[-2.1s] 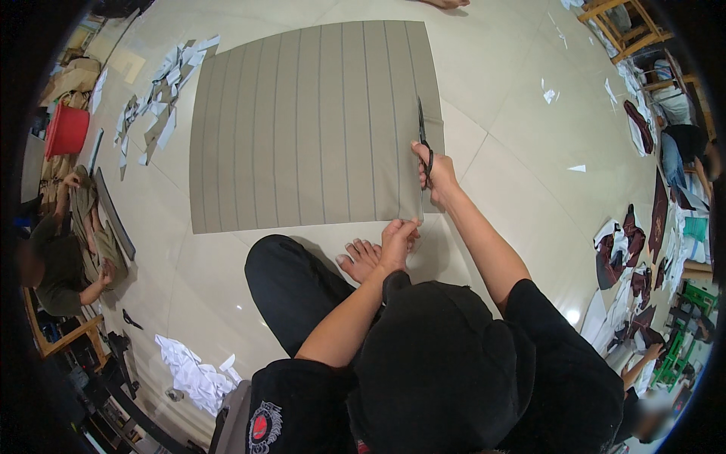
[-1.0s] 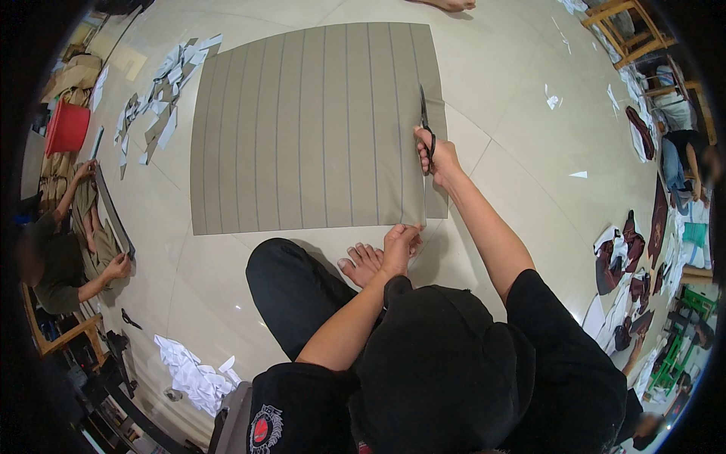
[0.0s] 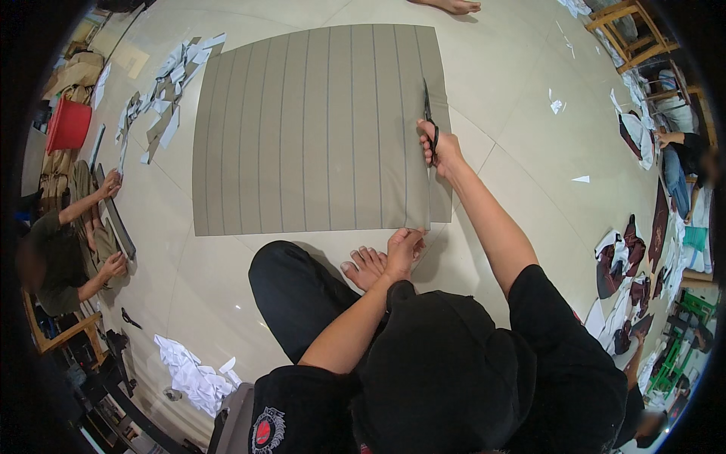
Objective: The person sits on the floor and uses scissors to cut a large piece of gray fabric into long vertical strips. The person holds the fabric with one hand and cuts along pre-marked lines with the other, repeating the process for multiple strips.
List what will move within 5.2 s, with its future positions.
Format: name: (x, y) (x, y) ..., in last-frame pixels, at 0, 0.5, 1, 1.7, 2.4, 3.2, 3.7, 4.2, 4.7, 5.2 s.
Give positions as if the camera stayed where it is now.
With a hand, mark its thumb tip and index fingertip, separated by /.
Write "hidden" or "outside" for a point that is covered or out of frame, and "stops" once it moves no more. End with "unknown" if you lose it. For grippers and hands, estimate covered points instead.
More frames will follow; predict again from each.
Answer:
black scissors: (429, 119) (429, 120) (428, 107) (427, 96) (427, 89) (425, 82) (426, 83) (423, 73) (422, 72) (422, 62)
right hand: (418, 122)/(426, 139) (417, 122)/(424, 137) (416, 109)/(425, 124) (417, 97)/(425, 113) (416, 91)/(424, 105) (415, 83)/(421, 96) (414, 83)/(422, 95) (414, 74)/(421, 87) (411, 72)/(420, 85) (411, 63)/(418, 76)

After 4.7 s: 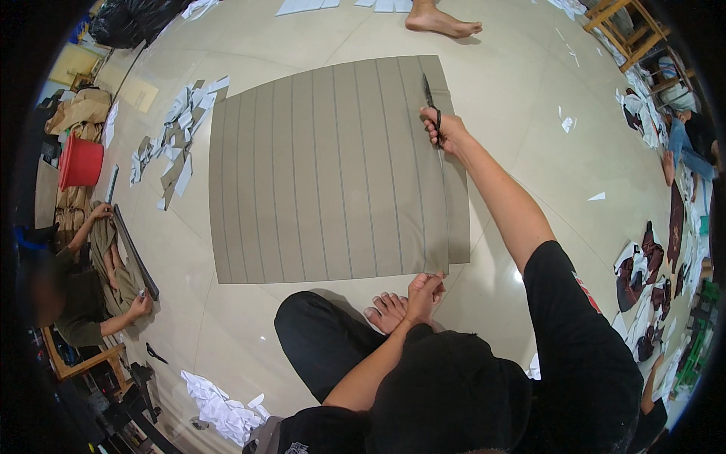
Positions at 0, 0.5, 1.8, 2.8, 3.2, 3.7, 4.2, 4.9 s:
black scissors: (431, 107) (430, 95) (429, 87) (429, 81) (430, 82) (456, 54) (464, 86) (539, 274)
long gray fabric strip: hidden hidden hidden hidden hidden (453, 157) (453, 157) (461, 184)
left hand: (439, 273)/(441, 278) (441, 273)/(443, 278) (441, 275)/(442, 282) (441, 275)/(442, 282) (441, 276)/(442, 283) (441, 277)/(442, 283) (447, 277)/(447, 282) (476, 265)/(479, 261)
right hand: (420, 107)/(430, 120) (418, 98)/(427, 110) (418, 87)/(429, 99) (418, 83)/(429, 93) (419, 84)/(428, 92) (445, 53)/(452, 61) (455, 90)/(462, 104) (528, 277)/(523, 288)

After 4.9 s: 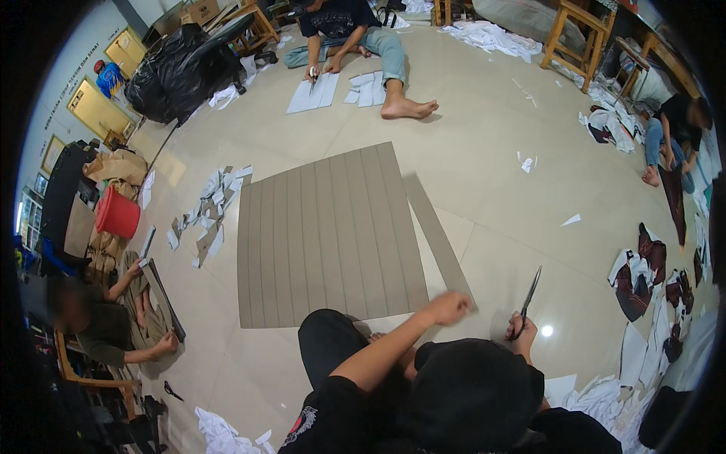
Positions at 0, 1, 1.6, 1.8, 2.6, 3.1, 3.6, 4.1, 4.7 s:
black scissors: (526, 306) (531, 283) (525, 297) (516, 285) (403, 182) (420, 174) (435, 271) (444, 290) (470, 354)
large gray lined fabric sheet: (327, 241) (327, 241) (322, 238) (323, 237) (332, 247) (349, 231) (355, 230) (368, 241) (377, 253)
left hand: (460, 307)/(463, 304) (276, 238)/(258, 218) (410, 286)/(394, 256) (416, 288)/(402, 259) (301, 276)/(277, 270) (299, 301)/(277, 294) (286, 310)/(267, 303) (279, 313)/(261, 305) (355, 303)/(354, 296)
right hand: (516, 312)/(512, 323) (523, 300)/(519, 312) (516, 303)/(513, 317) (505, 292)/(505, 307) (403, 197)/(420, 185) (421, 189)/(432, 177) (435, 283)/(450, 267) (449, 305)/(463, 290) (470, 367)/(476, 381)

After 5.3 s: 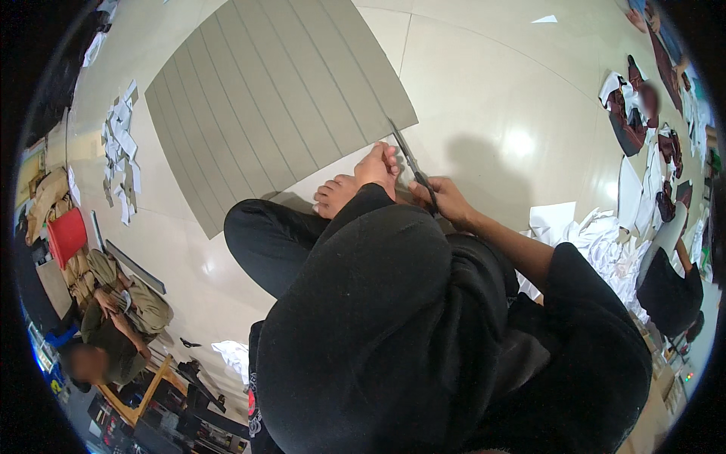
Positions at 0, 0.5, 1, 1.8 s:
left hand: (379, 144)/(386, 144) (378, 134)/(385, 142) (389, 132)/(393, 139) (389, 132)/(393, 140)

